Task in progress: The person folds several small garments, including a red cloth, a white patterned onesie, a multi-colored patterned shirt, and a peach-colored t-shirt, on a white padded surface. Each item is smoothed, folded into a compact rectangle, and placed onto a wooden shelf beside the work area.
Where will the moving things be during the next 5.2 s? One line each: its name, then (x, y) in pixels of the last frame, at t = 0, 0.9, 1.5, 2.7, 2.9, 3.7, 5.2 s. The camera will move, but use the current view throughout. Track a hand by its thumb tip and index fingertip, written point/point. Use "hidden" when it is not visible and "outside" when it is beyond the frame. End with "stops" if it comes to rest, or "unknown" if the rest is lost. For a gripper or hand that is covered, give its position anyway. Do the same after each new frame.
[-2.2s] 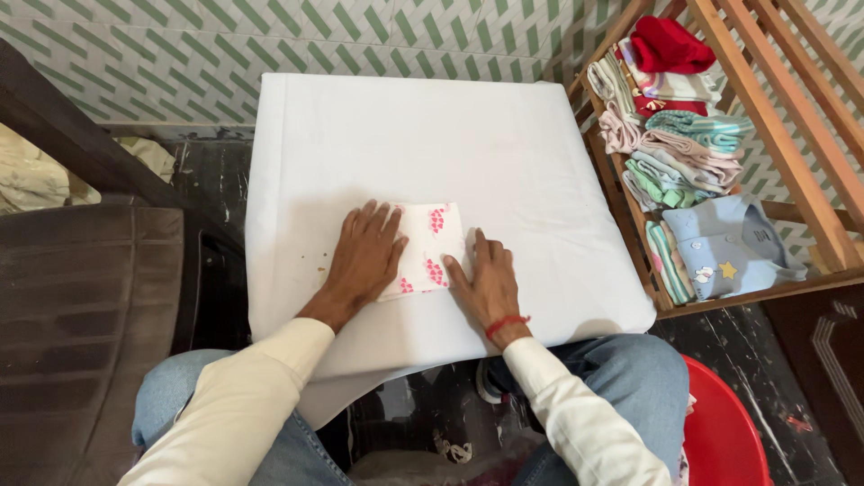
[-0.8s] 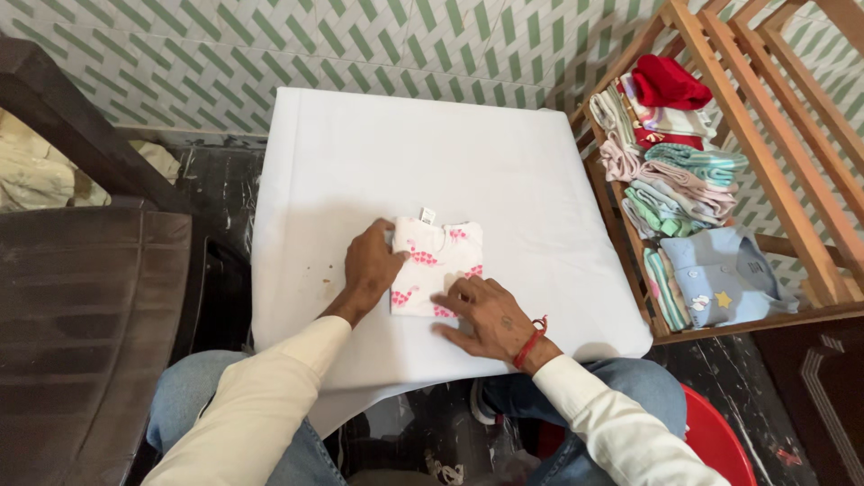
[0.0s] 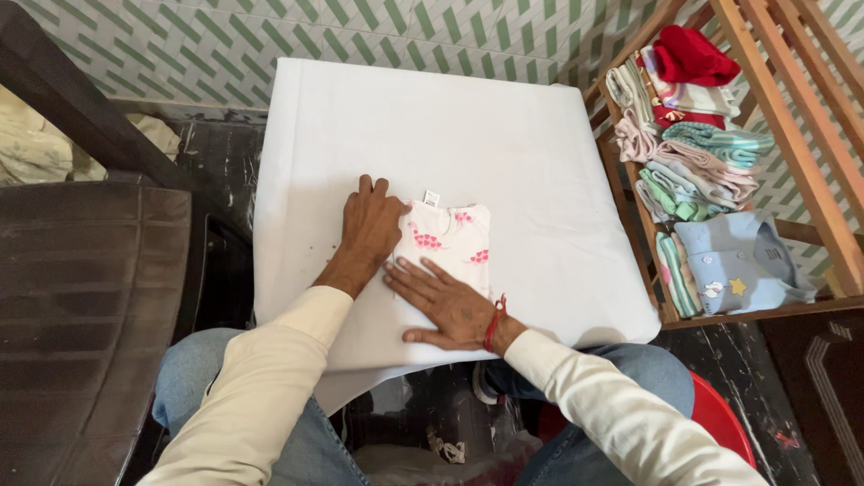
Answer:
left hand: (389, 217)/(405, 209) (432, 257)/(420, 211) (442, 264)/(443, 222) (452, 206)/(448, 202) (452, 203)/(448, 202) (435, 238)/(437, 220) (444, 230)/(449, 191)
right hand: (401, 338)/(386, 276) (432, 247)/(456, 213) (433, 245)/(457, 207) (457, 238)/(459, 213) (453, 228)/(456, 208) (441, 239)/(484, 199) (424, 344)/(411, 287)

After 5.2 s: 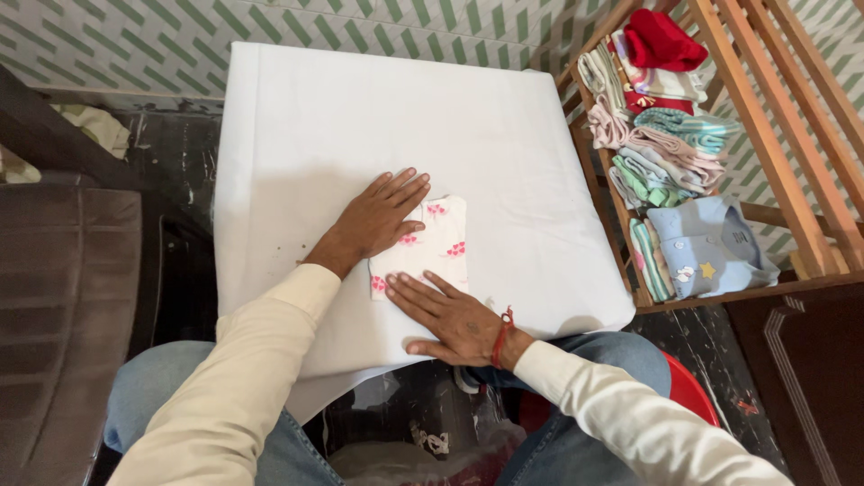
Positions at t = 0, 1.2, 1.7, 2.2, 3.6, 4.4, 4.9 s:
white baby top with pink print: (420, 248) (420, 248) (420, 248) (435, 240) (682, 213) (731, 219) (757, 228)
left hand: (422, 227)/(426, 186) (388, 212)/(380, 176) (387, 209)/(380, 169) (455, 306)/(452, 283) (536, 321)/(540, 300) (612, 240)/(625, 216) (673, 236)/(736, 222)
right hand: (405, 349)/(390, 289) (369, 291)/(373, 235) (386, 336)/(383, 278) (498, 269)/(485, 283) (697, 236)/(677, 205) (750, 237)/(729, 203) (746, 254)/(722, 220)

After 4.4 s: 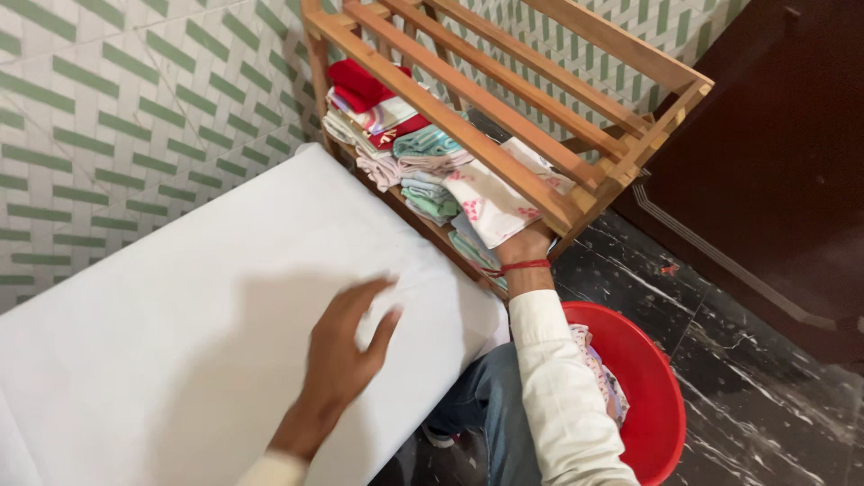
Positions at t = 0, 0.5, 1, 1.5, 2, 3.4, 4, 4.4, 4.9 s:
white baby top with pink print: (502, 196) (521, 194) (522, 189) (521, 211) (526, 188) (513, 193) (503, 211) stops
multicolored patterned baby pants with red cuffs: (586, 354) (586, 354) (586, 354) (586, 354) (586, 354) (586, 354) (586, 354) (586, 354) (583, 388)
left hand: (393, 313)/(389, 284) (474, 237)/(508, 195) (488, 247)/(486, 224) (494, 264)/(510, 213) (485, 231)/(501, 204) (516, 219)/(513, 189) (359, 436)/(365, 396) (257, 474)/(249, 449) (283, 478)/(281, 456)
right hand: (540, 187)/(509, 164) (556, 195)/(520, 176) (495, 188)/(480, 205) (421, 203)/(450, 167) (442, 203)/(500, 188) (471, 171)/(503, 152) (458, 287)/(454, 272) (574, 392)/(579, 391) (555, 414)/(567, 413)

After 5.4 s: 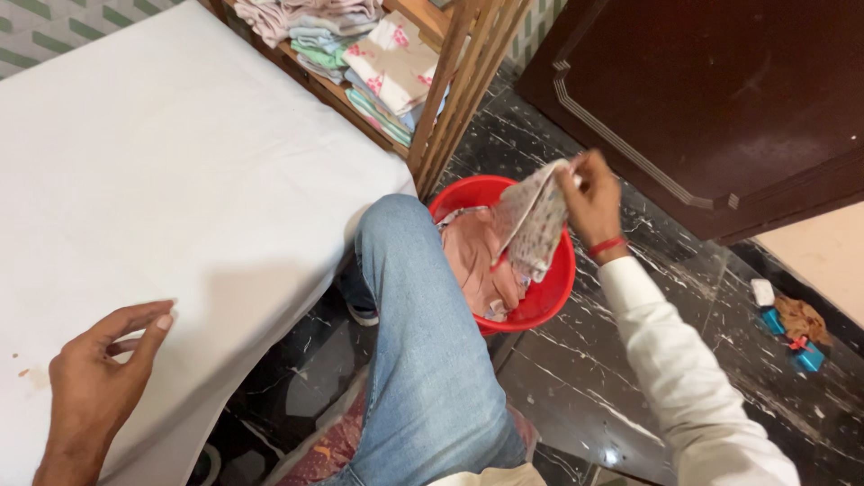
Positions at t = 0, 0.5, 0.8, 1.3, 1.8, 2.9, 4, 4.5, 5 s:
multicolored patterned baby pants with red cuffs: (535, 220) (424, 134) (17, 162) outside (125, 158) (101, 241) stops
left hand: (168, 319)/(167, 306) (319, 331)/(281, 262) (316, 279)/(70, 197) (105, 171)/(15, 99) (120, 206)/(125, 202) (119, 258)/(46, 244) (120, 251)/(52, 237) stops
right hand: (564, 169)/(572, 176) outside outside outside (57, 107)/(64, 80) (80, 257)/(52, 228) (104, 217)/(82, 182) (122, 161)/(111, 121) (114, 181)/(101, 140)

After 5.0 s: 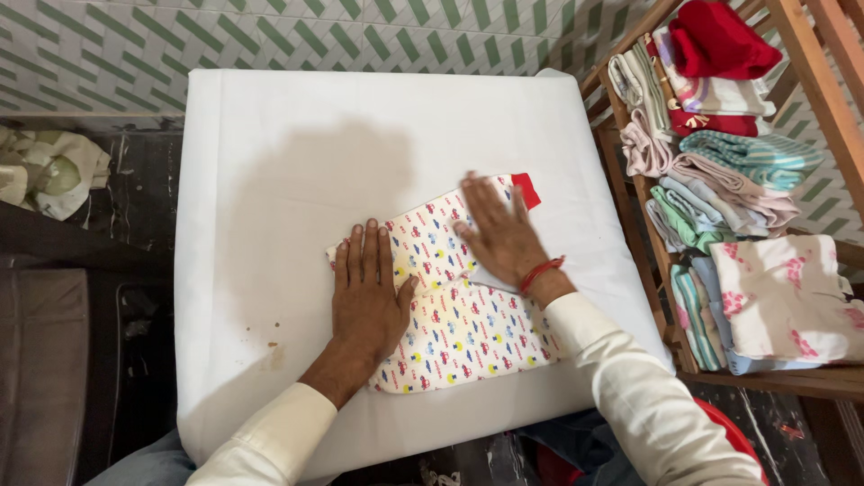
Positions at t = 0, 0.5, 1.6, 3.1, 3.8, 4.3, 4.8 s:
left hand: (414, 277)/(380, 230) (423, 282)/(392, 232) (421, 282)/(387, 233) (430, 315)/(409, 257) (429, 344)/(408, 275) (433, 348)/(405, 275) (452, 359)/(440, 286)
right hand: (456, 222)/(465, 176) (424, 288)/(415, 236) (430, 253)/(430, 205) (419, 336)/(431, 270) (434, 353)/(457, 292) (499, 326)/(548, 289) (456, 342)/(479, 288)

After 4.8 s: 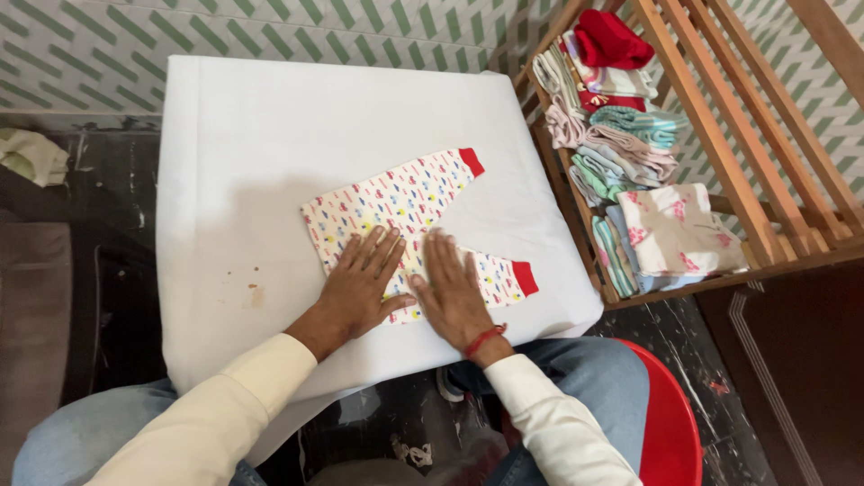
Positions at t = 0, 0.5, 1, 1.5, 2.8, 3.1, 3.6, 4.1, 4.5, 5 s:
multicolored patterned baby pants with red cuffs: (405, 236) (405, 236) (405, 236) (406, 237) (392, 200) (389, 202) (386, 201) stops
left hand: (413, 300)/(399, 240) (410, 297)/(398, 242) (409, 297)/(402, 244) (387, 329)/(383, 287) (318, 213)/(314, 208) (313, 214)/(314, 203) (317, 212)/(312, 203) (370, 246)/(367, 224) (348, 250)/(363, 237) (339, 250)/(364, 240)
right hand: (415, 279)/(431, 238) (471, 264)/(508, 240) (434, 275)/(461, 239) (529, 297)/(516, 278) (468, 164)/(481, 141) (458, 170)/(458, 156) (451, 177)/(456, 149) (436, 204)/(434, 195) (427, 216)/(420, 207) (431, 218)/(426, 212)

